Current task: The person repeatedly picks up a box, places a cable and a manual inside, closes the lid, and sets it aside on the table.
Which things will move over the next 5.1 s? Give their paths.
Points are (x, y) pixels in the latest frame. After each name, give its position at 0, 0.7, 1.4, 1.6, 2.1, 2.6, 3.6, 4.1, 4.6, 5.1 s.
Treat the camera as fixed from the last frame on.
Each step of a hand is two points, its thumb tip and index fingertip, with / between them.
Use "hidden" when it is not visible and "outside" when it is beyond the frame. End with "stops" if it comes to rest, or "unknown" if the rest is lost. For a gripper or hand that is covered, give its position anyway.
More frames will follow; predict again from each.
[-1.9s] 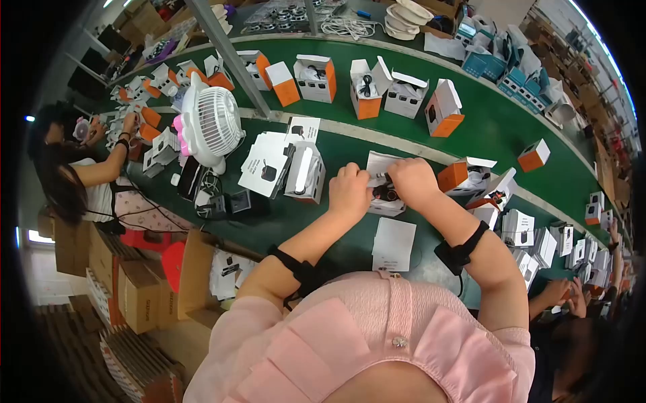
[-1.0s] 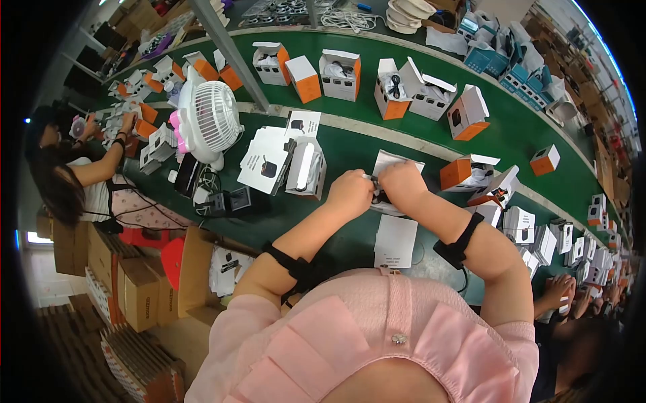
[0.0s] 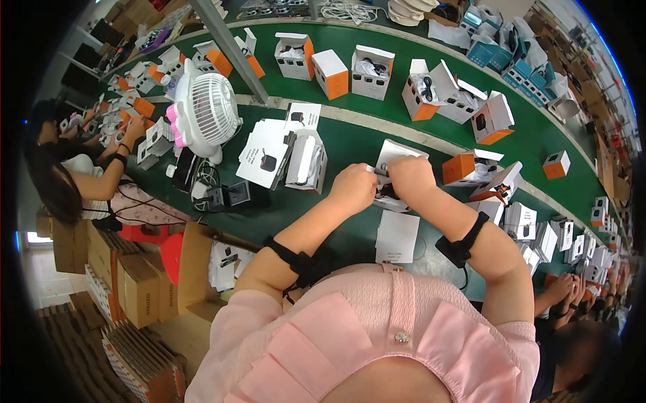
white and orange box: (395, 180) (383, 174) (371, 164) (371, 164) (370, 160) (365, 157) (343, 142) (334, 141) (330, 123) (323, 118)
black cable: (388, 188) (383, 185) (373, 179) (374, 180) (368, 179) (368, 173) (358, 160) hidden hidden hidden
left hand: (372, 186)/(375, 185) (364, 183)/(365, 183) (356, 179)/(359, 179) (359, 178)/(362, 177) (356, 175)/(359, 175) (355, 170)/(358, 169) (343, 156)/(344, 144) (336, 156)/(340, 141) (336, 145)/(343, 133) (333, 144)/(338, 134)
right hand: (398, 179)/(400, 176) (398, 181)/(398, 179) (382, 171)/(386, 162) (389, 178)/(390, 178) (382, 176)/(382, 178) (381, 171)/(384, 169) (380, 155)/(377, 142) (370, 167)/(358, 147) (365, 148)/(355, 131) (357, 160)/(347, 127)

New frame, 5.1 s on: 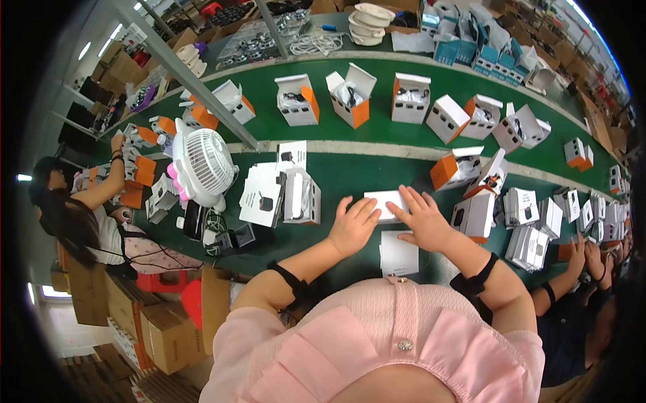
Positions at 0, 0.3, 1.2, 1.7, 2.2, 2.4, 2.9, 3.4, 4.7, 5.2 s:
white and orange box: (387, 207) (358, 187) (352, 99) (361, 154) stops
white and orange box: (351, 99) (351, 99) (343, 122) (346, 195) (346, 195) (346, 195) (346, 195) (346, 195) (337, 195) (338, 196)
white paper manual: hidden hidden hidden (244, 208) (240, 206) (236, 206) (235, 215) (325, 232) hidden hidden
black cable: (350, 97) (350, 97) (331, 114) (340, 202) stops
left hand: (374, 223)/(378, 211) (356, 192)/(352, 178) (352, 130)/(348, 135) (353, 220)/(351, 214) (252, 221)/(245, 205) (252, 228)/(244, 206) (222, 215)/(217, 204) (297, 221)/(300, 214) (340, 220)/(335, 194) (338, 221)/(333, 194)
right hand: (402, 237)/(389, 202) (388, 196)/(393, 166) (383, 129)/(408, 120) (381, 168)/(392, 155) (354, 210)/(350, 207) (346, 225)/(343, 219) (338, 244)/(334, 236) (332, 232)/(331, 226) (349, 206)/(343, 193) (347, 211)/(348, 203)

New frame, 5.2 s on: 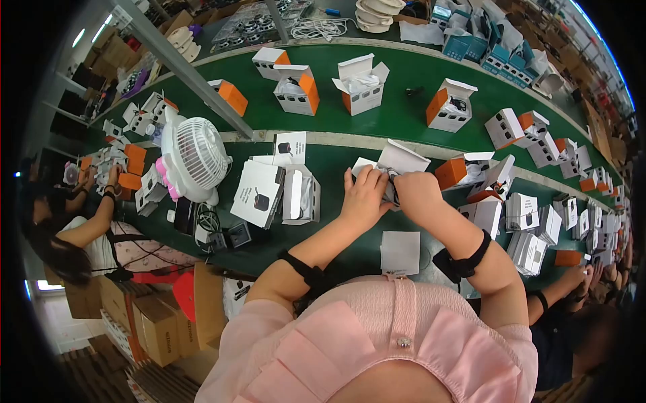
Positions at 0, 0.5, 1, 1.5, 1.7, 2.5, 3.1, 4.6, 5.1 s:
white and orange box: (392, 177) (390, 180) (389, 177) (388, 178) (385, 177) (366, 172) (341, 168) (278, 162) (278, 116)
black cable: (393, 185) (394, 191) (393, 188) (390, 190) (389, 193) (370, 191) hidden hidden hidden
left hand: (390, 206)/(387, 176) (386, 209)/(384, 178) (382, 204)/(381, 174) (375, 210)/(380, 177) (373, 209)/(378, 176) (353, 203)/(360, 170) (333, 195)/(337, 172) (283, 185)/(288, 166) (245, 99)/(246, 90)
right hand: (403, 195)/(404, 186) (400, 196)/(398, 184) (402, 183)/(401, 178) (404, 174)/(402, 169) (390, 174)/(390, 171) (373, 176)/(374, 172) (349, 176)/(350, 174) (306, 192)/(297, 165) (300, 128)/(310, 103)

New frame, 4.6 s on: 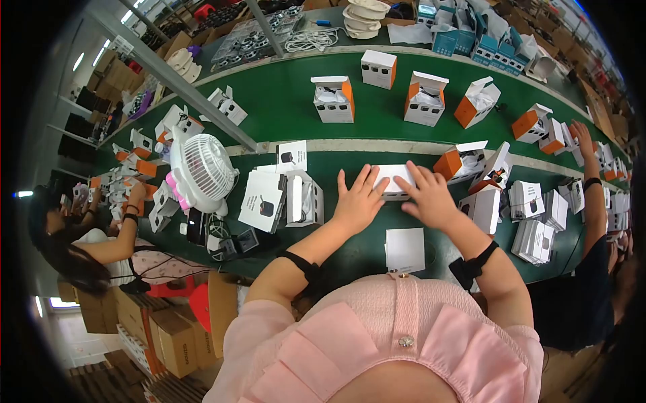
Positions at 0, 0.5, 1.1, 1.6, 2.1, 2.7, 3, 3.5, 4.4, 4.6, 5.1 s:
white and orange box: (392, 181) (377, 133) (385, 103) (437, 145) stops
white and orange box: (333, 100) (333, 100) (359, 104) (348, 177) (348, 199) (354, 199) (354, 199) (354, 199) (360, 194) stops
white paper manual: (262, 200) (262, 200) (262, 200) (262, 200) (267, 206) (262, 206) (290, 189) (374, 199) (364, 179) (365, 182) (351, 185)
left hand: (381, 202)/(387, 183) (341, 114)/(335, 103) (351, 90)/(346, 88) (342, 159)/(340, 160) (271, 222)/(254, 181) (254, 191)/(248, 188) (269, 191)/(264, 192) (366, 220)/(360, 217) (352, 190)/(345, 180) (352, 189)/(349, 187) (347, 192)/(343, 185)
right hand: (406, 207)/(397, 181) (392, 143)/(400, 118) (387, 126)/(399, 107) (349, 199)/(341, 192) (360, 201)/(357, 197) (371, 215)/(366, 209) (346, 204)/(348, 178) (382, 181)/(376, 191) (375, 181)/(373, 175) (376, 189)/(369, 183) (372, 188)/(369, 186)

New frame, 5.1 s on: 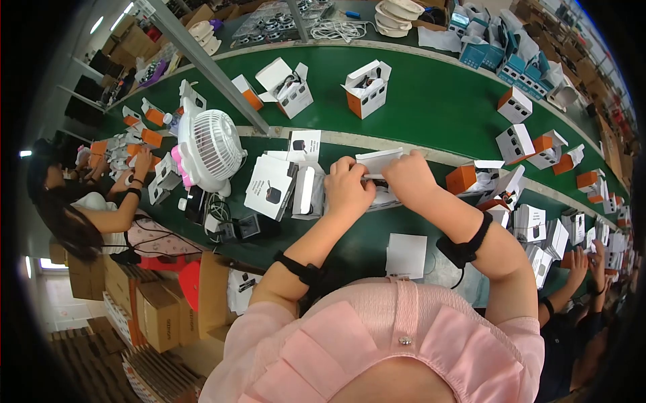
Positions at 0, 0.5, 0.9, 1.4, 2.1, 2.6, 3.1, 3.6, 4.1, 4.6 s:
white and orange box: (382, 183) (377, 179) (387, 185) (387, 190) (385, 185) (376, 181) (371, 179) (360, 181) (351, 184) (345, 180)
left hand: (370, 183)/(367, 174) (367, 184)/(364, 170) (367, 187)/(367, 163) (367, 195)/(367, 164) (364, 196)/(361, 162) (356, 195)/(353, 161) (353, 191)/(348, 160) (338, 180)/(337, 160) (336, 192)/(334, 180) (331, 193)/(331, 183)
right hand: (398, 183)/(396, 180) (377, 186)/(379, 184) (391, 181)/(391, 169) (396, 200)/(395, 196) (388, 179)/(389, 177) (373, 184)/(374, 180) (364, 183)/(366, 181) (379, 178)/(389, 162) (371, 195)/(355, 176) (360, 194)/(349, 174)

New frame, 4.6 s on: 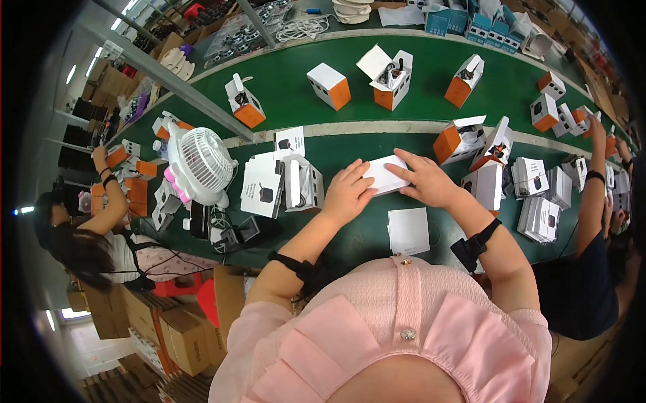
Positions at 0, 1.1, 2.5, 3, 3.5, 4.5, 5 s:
white and orange box: (385, 175) (386, 160) (433, 63) stops
white and orange box: (244, 102) (244, 102) (244, 102) (244, 102) (244, 102) (360, 67) (388, 120)
white paper manual: hidden hidden (390, 208) (429, 222) (435, 204) (433, 173) (436, 170)
left hand: (373, 191)/(372, 181) (389, 179)/(376, 149) (381, 199)/(381, 199) (416, 195)/(430, 201) (418, 206)/(425, 194) (367, 87)/(353, 76) (385, 130)/(380, 129)
right hand: (403, 187)/(390, 168) (403, 173)/(417, 139) (413, 199)/(415, 198) (451, 218)/(453, 214) (457, 203)/(463, 190) (436, 182)/(439, 178) (438, 176)/(446, 177)

